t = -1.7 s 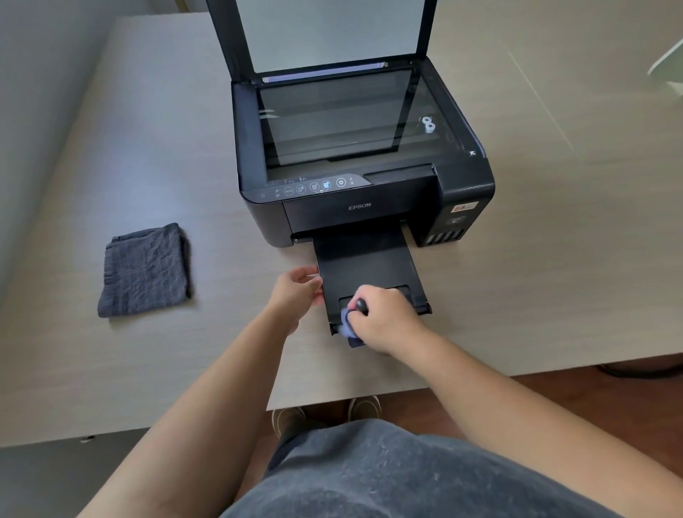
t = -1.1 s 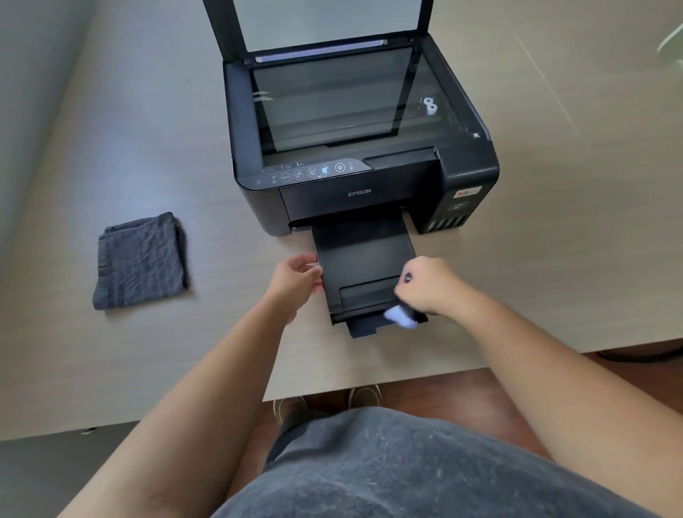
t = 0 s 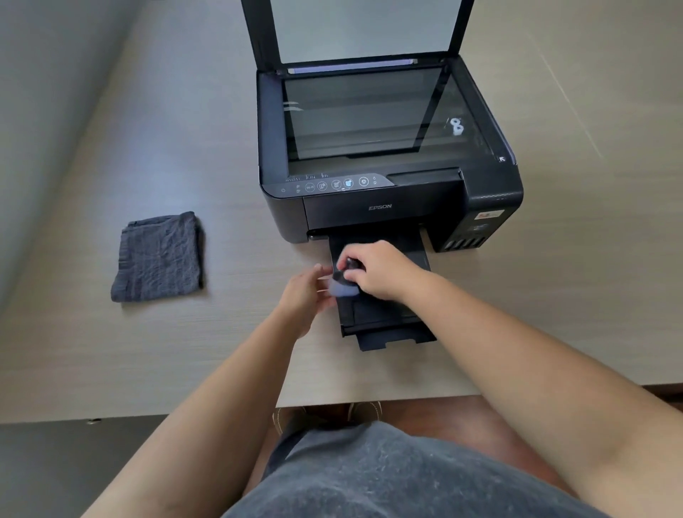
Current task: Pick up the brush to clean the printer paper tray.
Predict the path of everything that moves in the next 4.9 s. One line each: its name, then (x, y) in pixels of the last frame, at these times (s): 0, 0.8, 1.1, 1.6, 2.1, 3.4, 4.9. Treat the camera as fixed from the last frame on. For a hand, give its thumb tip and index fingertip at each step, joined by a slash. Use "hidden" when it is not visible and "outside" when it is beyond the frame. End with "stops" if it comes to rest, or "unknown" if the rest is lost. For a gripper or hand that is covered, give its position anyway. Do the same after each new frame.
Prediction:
small black brush with lavender bristles: (346, 279) (381, 276) (370, 286) (431, 264) (433, 274) (377, 227) (351, 312)
left hand: (320, 269)/(335, 275) (334, 283)/(335, 270) stops
right hand: (348, 273)/(340, 270) (389, 271)/(386, 268) (374, 284)/(374, 282) (442, 266)/(432, 259) (440, 270)/(433, 267) (386, 241)/(392, 237) (360, 296)/(345, 291)

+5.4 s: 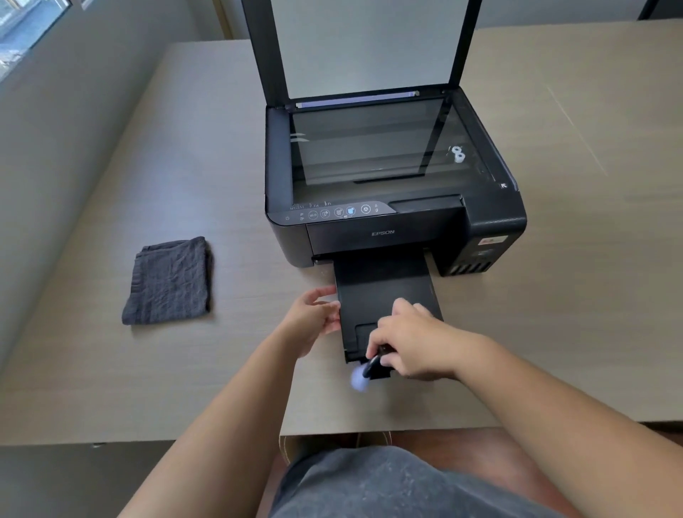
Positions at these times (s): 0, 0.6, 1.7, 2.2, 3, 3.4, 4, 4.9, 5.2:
small black brush with lavender bristles: (370, 367) (449, 331) (441, 346) (425, 324) (397, 364) (412, 358) (416, 273) (402, 316) (358, 307)
left hand: (336, 307)/(339, 293) (339, 308)/(340, 293) (341, 310)/(345, 296) (338, 317)/(342, 298) (337, 319)/(343, 299) stops
right hand: (379, 356)/(366, 355) (455, 323)/(444, 320) (452, 338)/(447, 345) (435, 316)/(420, 317) (409, 349)/(394, 353) (421, 347)/(403, 349) (428, 274)/(420, 267) (411, 311)/(405, 312) (369, 306)/(358, 305)

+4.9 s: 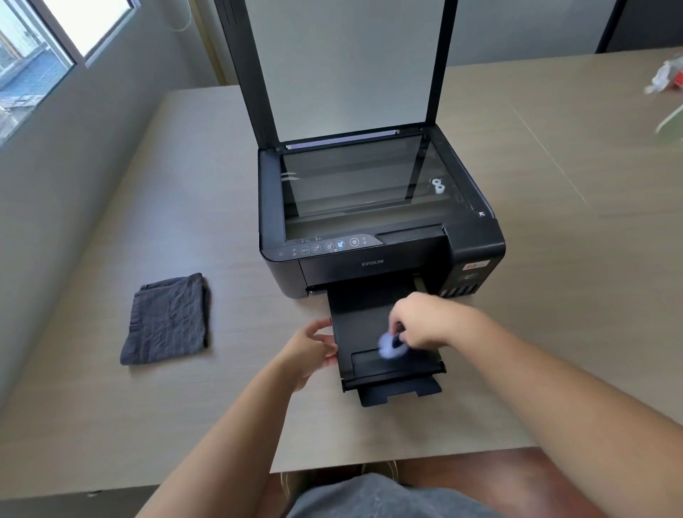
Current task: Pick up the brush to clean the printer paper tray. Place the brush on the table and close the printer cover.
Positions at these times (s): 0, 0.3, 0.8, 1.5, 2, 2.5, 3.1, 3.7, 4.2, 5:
small black brush with lavender bristles: (395, 342) (353, 335) (355, 372) (502, 338) (431, 325) (257, 324) (253, 325) (243, 328) stops
left hand: (333, 354)/(337, 327) (334, 353)/(337, 326) (333, 354)/(338, 326) (333, 352)/(336, 325) (319, 345)/(315, 328) (210, 370)/(211, 352) (198, 367)/(203, 352) (202, 361)/(203, 349) (255, 227)/(257, 212) outside
right hand: (403, 337)/(398, 338) (363, 334)/(352, 334) (361, 370)/(354, 369) (481, 336)/(490, 335) (429, 317)/(430, 321) (244, 318)/(248, 319) (232, 313)/(239, 307) (219, 303)/(229, 292) (339, 193)/(328, 189) outside

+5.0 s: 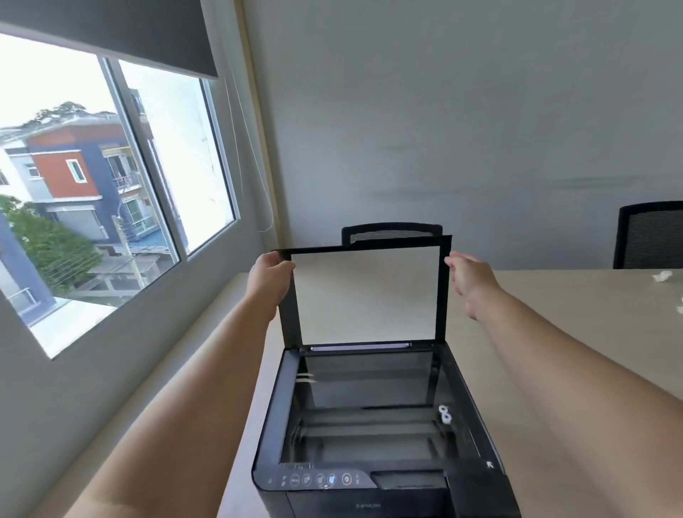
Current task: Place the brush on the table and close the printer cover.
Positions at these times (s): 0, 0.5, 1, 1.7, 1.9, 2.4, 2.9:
printer scanner cover: (365, 295) (366, 296) (370, 317) (372, 398) (370, 405) (369, 409) (364, 413)
left hand: (290, 261)/(278, 252) (289, 255)/(265, 248) (255, 299)/(256, 302) (252, 442)/(239, 425) (255, 453)/(241, 435) (259, 465)/(256, 455) (246, 466)/(247, 458)
right hand: (446, 258)/(447, 251) (445, 233)/(440, 235) (474, 275)/(481, 287) (496, 434)/(510, 448) (494, 452)/(510, 469) (492, 465)/(497, 449) (497, 446)/(510, 424)

